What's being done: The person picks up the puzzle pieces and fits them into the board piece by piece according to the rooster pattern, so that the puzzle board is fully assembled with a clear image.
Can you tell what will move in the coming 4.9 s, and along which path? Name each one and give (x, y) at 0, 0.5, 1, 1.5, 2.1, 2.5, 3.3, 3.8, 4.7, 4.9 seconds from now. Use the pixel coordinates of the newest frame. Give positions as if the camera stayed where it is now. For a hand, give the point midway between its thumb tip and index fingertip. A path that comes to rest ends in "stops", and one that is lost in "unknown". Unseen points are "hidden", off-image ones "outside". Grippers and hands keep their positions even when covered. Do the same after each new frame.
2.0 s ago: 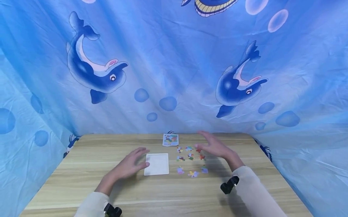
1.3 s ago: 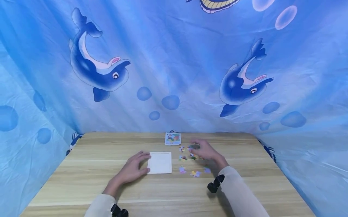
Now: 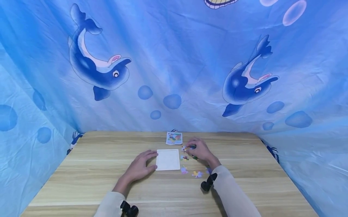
pale corner puzzle piece with red spots: (184, 148) (178, 150) (164, 154) (161, 153) stops
right hand: (183, 150) (176, 152) (163, 154) (160, 155) (159, 155) (164, 153) (184, 160) (183, 161) (181, 160) (176, 159)

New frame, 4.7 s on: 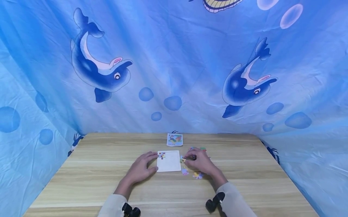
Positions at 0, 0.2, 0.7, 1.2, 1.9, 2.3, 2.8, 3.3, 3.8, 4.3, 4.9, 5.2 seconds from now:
green and yellow edge puzzle piece: (183, 160) (178, 159) (166, 159) (163, 160) stops
right hand: (182, 161) (177, 160) (165, 160) (161, 161) (160, 163) (160, 162) (160, 162) (160, 163) (162, 161) (177, 157) (183, 170) (183, 173)

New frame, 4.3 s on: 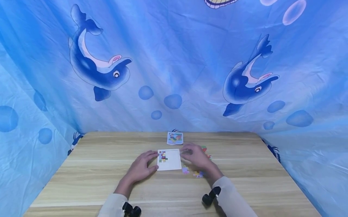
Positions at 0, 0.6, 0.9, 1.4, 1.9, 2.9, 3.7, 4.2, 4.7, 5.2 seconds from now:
purple corner puzzle piece: (185, 171) (185, 171) (185, 170) (185, 170) (185, 168) (168, 165) (163, 165) stops
right hand: (178, 155) (184, 169) (184, 171) (184, 173) (184, 171) (166, 165) (160, 167) stops

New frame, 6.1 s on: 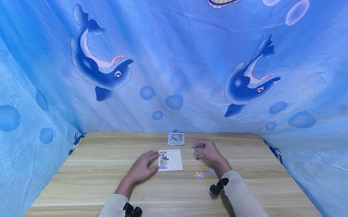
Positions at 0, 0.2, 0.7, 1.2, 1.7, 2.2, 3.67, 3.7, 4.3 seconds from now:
light blue edge puzzle piece: (195, 148) (194, 148) (194, 148) (193, 149) (184, 150) (174, 152) (169, 154) stops
right hand: (191, 149) (193, 148) (193, 149) (193, 151) (183, 152) (174, 154) (167, 155) stops

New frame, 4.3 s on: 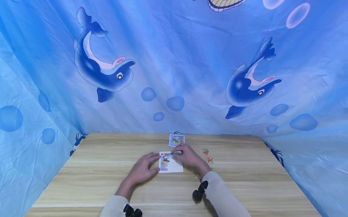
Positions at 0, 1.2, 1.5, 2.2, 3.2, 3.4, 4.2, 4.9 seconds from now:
green and red corner puzzle piece: hidden (206, 151) (206, 151) (206, 151) (189, 152) (185, 153) (177, 155) (176, 156)
right hand: (169, 156) (206, 152) (205, 152) (205, 152) (187, 152) (184, 153) (175, 156) (173, 157)

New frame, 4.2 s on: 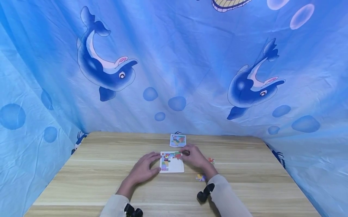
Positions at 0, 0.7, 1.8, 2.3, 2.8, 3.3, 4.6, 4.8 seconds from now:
multicolored puzzle piece with tabs: hidden hidden hidden (198, 158) (198, 159) (199, 159) (184, 158) (179, 160)
right hand: (176, 156) (175, 157) (183, 155) (197, 160) (197, 162) (197, 162) (182, 160) (178, 160)

